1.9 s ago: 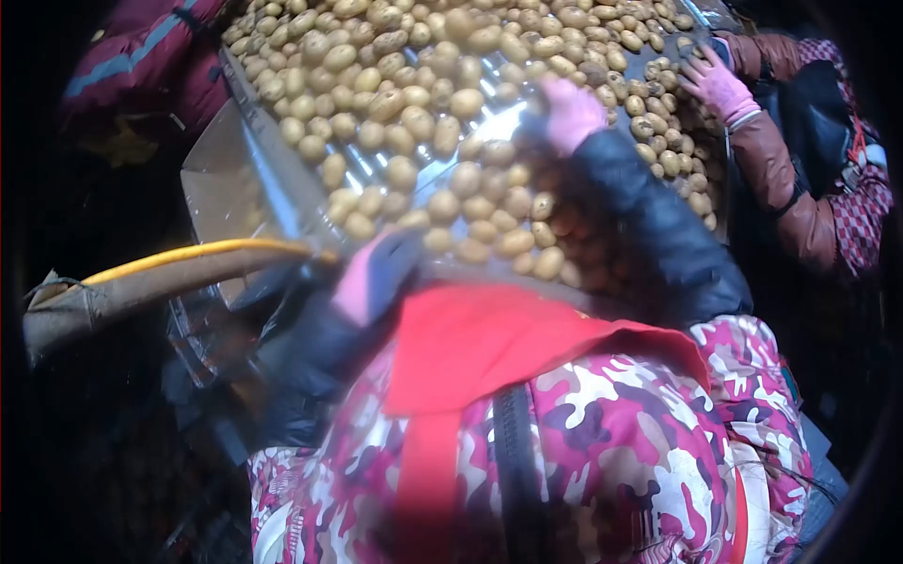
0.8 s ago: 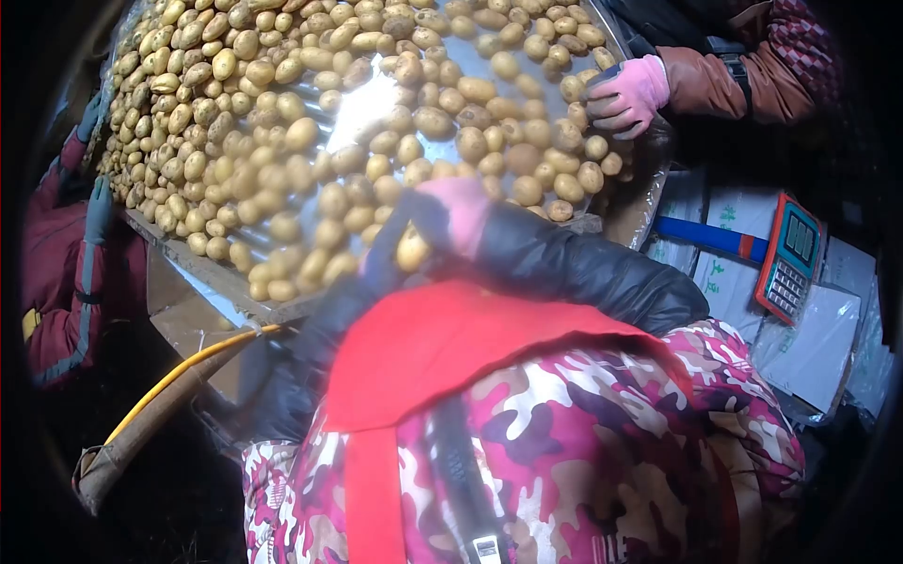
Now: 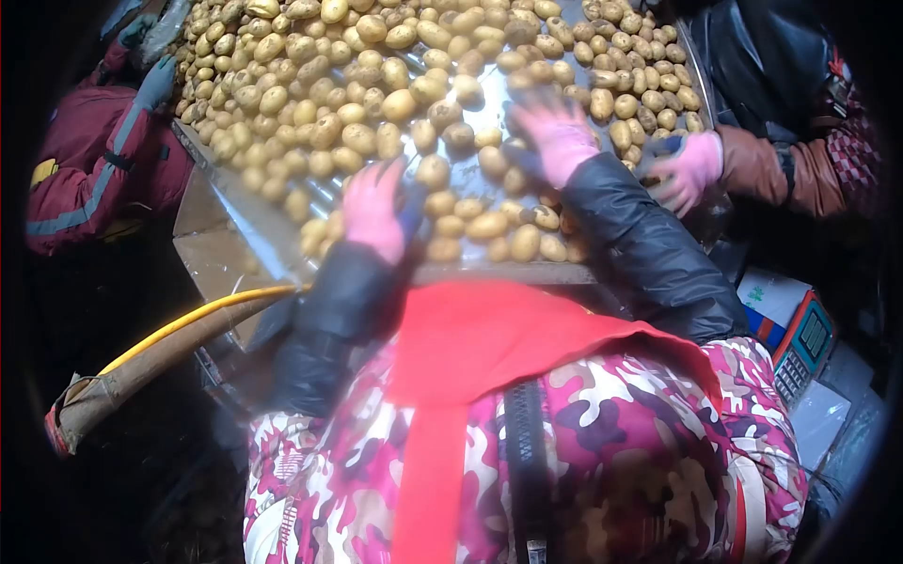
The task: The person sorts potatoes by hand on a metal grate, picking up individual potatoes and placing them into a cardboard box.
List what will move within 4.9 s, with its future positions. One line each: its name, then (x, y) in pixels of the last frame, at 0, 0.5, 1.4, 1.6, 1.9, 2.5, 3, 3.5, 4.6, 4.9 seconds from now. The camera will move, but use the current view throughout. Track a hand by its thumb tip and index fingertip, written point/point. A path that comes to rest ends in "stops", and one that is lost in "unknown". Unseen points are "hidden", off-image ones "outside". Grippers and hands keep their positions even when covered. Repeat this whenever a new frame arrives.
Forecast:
oval yellow potato: hidden hidden (470, 217) (388, 148) (390, 141) (390, 141) (390, 141) (390, 141) hidden hidden
left hand: (419, 189)/(401, 159) (482, 128)/(491, 121) (450, 196)/(476, 202) (387, 143)/(414, 141) (326, 116)/(341, 113) (349, 220)/(334, 200) (347, 223)/(335, 204) (344, 224)/(331, 203) (329, 226)/(317, 205) (331, 228)/(319, 206)
right hand: (510, 151)/(512, 112) (528, 199)/(543, 155) (454, 181)/(455, 186) (447, 112)/(445, 121) (513, 170)/(502, 140) (571, 231)/(563, 210) (561, 222)/(554, 214) (564, 226)/(551, 205) (358, 103)/(372, 94) (514, 244)/(491, 233)

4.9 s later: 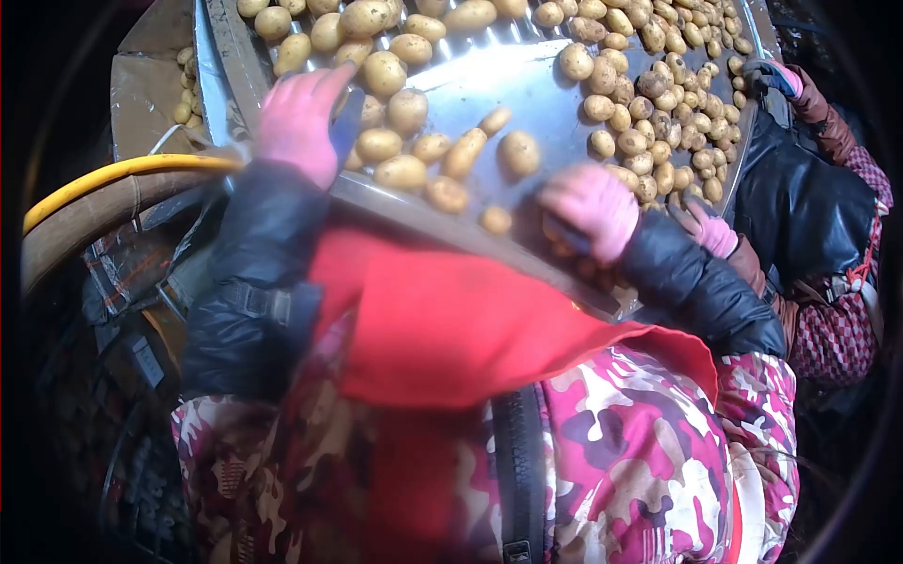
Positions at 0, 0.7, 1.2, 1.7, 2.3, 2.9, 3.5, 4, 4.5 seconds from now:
small potato: hidden hidden hidden hidden (423, 129) (296, 227) hidden hidden hidden
left hand: (350, 99)/(350, 65) (344, 98)/(326, 63) (350, 100)/(327, 52) (355, 94)/(332, 51) (426, 132)/(402, 74) (283, 206)/(300, 183) (370, 142)/(363, 90) unknown
right hand: (554, 217)/(540, 197) (487, 234)/(449, 220) (385, 157)/(363, 135) (497, 48)/(478, 43) (499, 131)/(493, 98) (464, 143)/(469, 97) (488, 154)/(493, 112) outside unknown

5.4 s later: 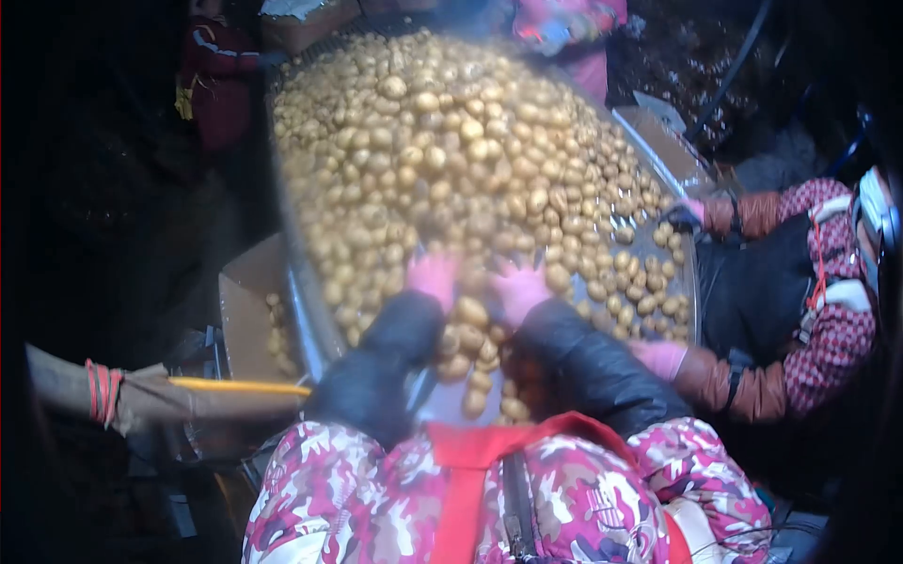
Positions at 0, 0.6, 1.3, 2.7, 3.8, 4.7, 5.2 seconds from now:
pale yellow potato: hidden hidden hidden hidden (428, 336) (310, 459) hidden
large oblong potato: hidden hidden hidden hidden (507, 321) (460, 362) (453, 384)
left hand: (450, 279)/(456, 257) (448, 361)/(443, 334) (425, 349)/(414, 328) (466, 329)/(457, 302) (430, 315)/(439, 305) (290, 450)/(300, 438) (337, 441)/(330, 418)
right hand: (486, 301)/(489, 274) (508, 340)/(508, 306) (519, 203)/(522, 182) (512, 164)/(519, 149) (515, 320)/(489, 317) (462, 347)/(447, 362) (462, 359)/(439, 384)

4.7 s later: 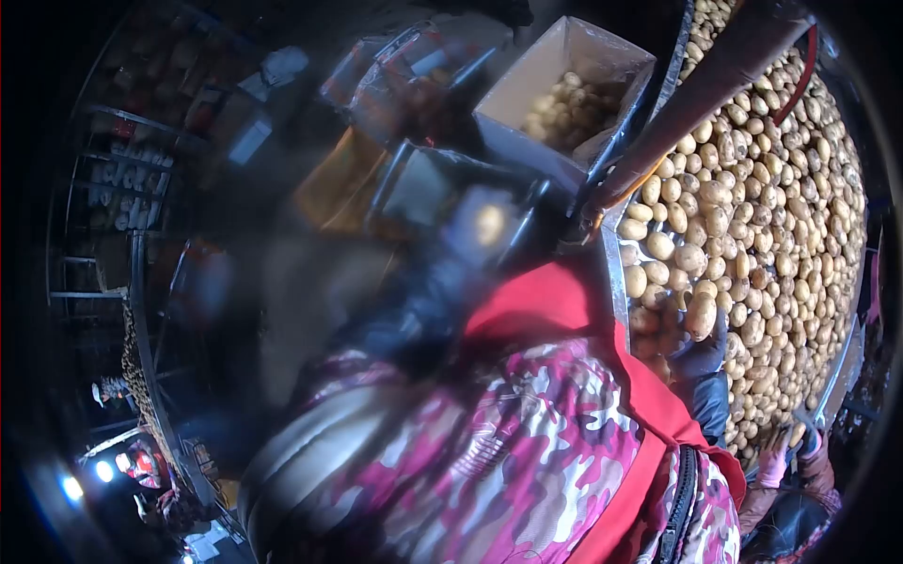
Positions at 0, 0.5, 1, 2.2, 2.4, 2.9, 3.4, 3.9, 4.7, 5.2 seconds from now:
large oblong potato: (701, 313) (707, 327) (712, 363) (471, 182) (445, 115) hidden hidden hidden hidden hidden
left hand: (484, 194)/(500, 195) (589, 251)/(604, 224) (755, 367)/(755, 367) (457, 90)/(480, 96) (465, 73)/(477, 73) (641, 314)/(660, 304) (734, 291)/(747, 250) (698, 323)/(718, 306) (710, 334)/(743, 306) (705, 347)/(727, 331)
right hand: (720, 308)/(688, 299) (730, 320)/(704, 315) (745, 338)/(709, 341) (741, 351)/(718, 344) (736, 360)/(718, 352) (695, 389)/(706, 374) (669, 424)/(689, 407) (725, 342)/(751, 333) (730, 363)/(750, 348) (756, 302)/(759, 300)

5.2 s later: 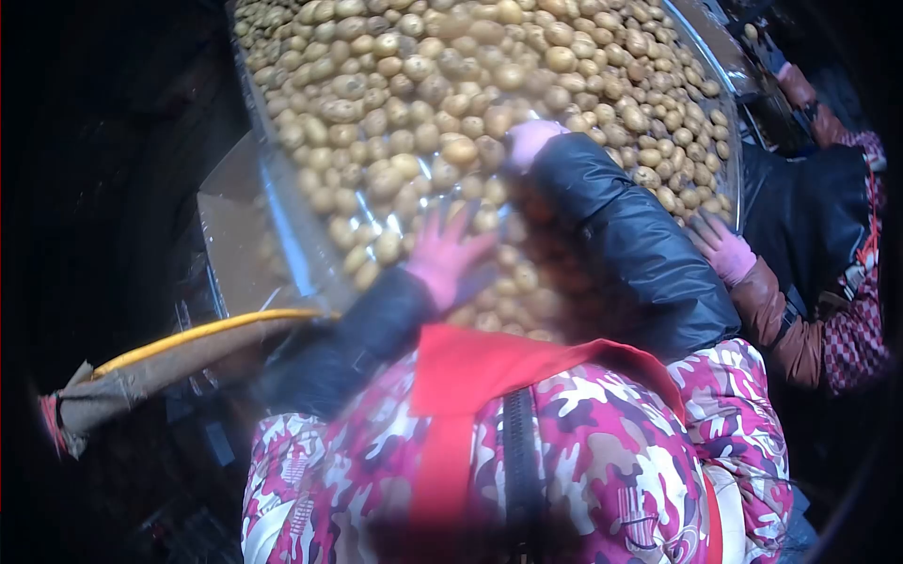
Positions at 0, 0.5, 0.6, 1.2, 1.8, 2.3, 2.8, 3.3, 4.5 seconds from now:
small oval potato: hidden (453, 227) (429, 270) (374, 308) (269, 291) hidden hidden hidden hidden
left hand: (490, 277)/(498, 236) (403, 240)/(431, 218) (417, 259)/(443, 243) (378, 290)/(388, 277) (269, 274)/(282, 267) (486, 228)/(486, 207) (489, 213)/(496, 197) (443, 269)/(433, 228) (483, 297)/(486, 246)
right hand: (509, 160)/(520, 144) (478, 199)/(468, 193) (449, 239)/(442, 214) (469, 217)/(463, 186) (592, 233)/(600, 211) (571, 307)/(577, 289) (565, 303)/(573, 281) (560, 241)/(565, 221) (505, 276)/(510, 233)

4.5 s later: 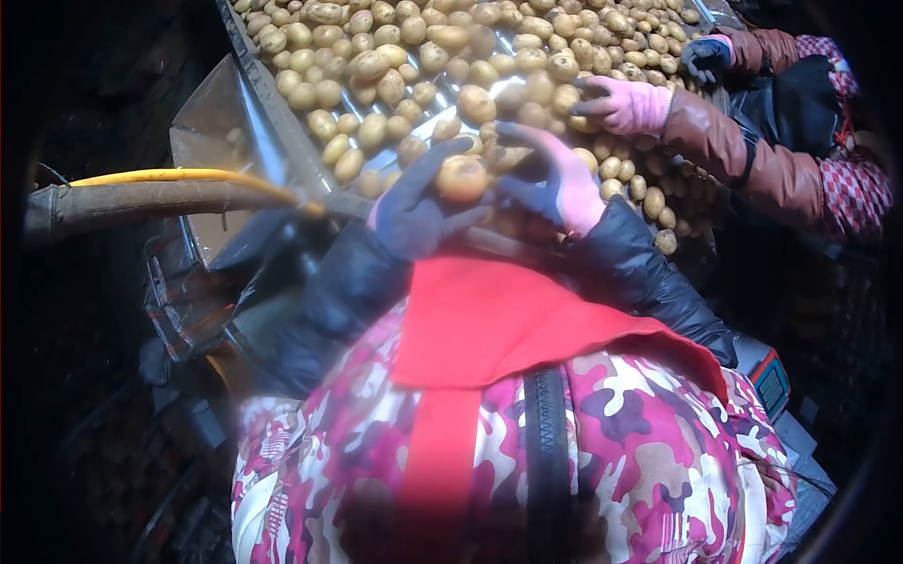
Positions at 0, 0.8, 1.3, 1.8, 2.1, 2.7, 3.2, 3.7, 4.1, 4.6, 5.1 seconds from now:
round tan potato: (461, 179) (293, 279) (199, 400) hidden hidden hidden hidden hidden hidden hidden hidden
round tan potato: hidden (457, 96) (480, 102) (421, 280) (416, 281) (358, 301) hidden hidden hidden hidden hidden
small yellow potato: hidden hidden hidden hidden (541, 93) (374, 251) hidden hidden hidden hidden hidden
left hand: (471, 210)/(471, 145) (241, 267)/(293, 244) (193, 343)/(198, 326) (439, 291)/(435, 218) (446, 304)/(439, 223) (345, 254)/(379, 239) (207, 279)/(223, 269) (428, 240)/(411, 173) (495, 132)/(498, 72) (463, 150)/(466, 101) (463, 176)/(468, 125)
right hand: (498, 183)/(501, 130) (449, 113)/(464, 87) (494, 118)/(476, 93) (474, 235)/(461, 184) (531, 101)/(551, 80) (417, 183)/(401, 135) (385, 111)/(365, 92) (539, 209)/(562, 154) (551, 319)/(552, 276) (564, 308)/(573, 274) (572, 310)/(577, 284)

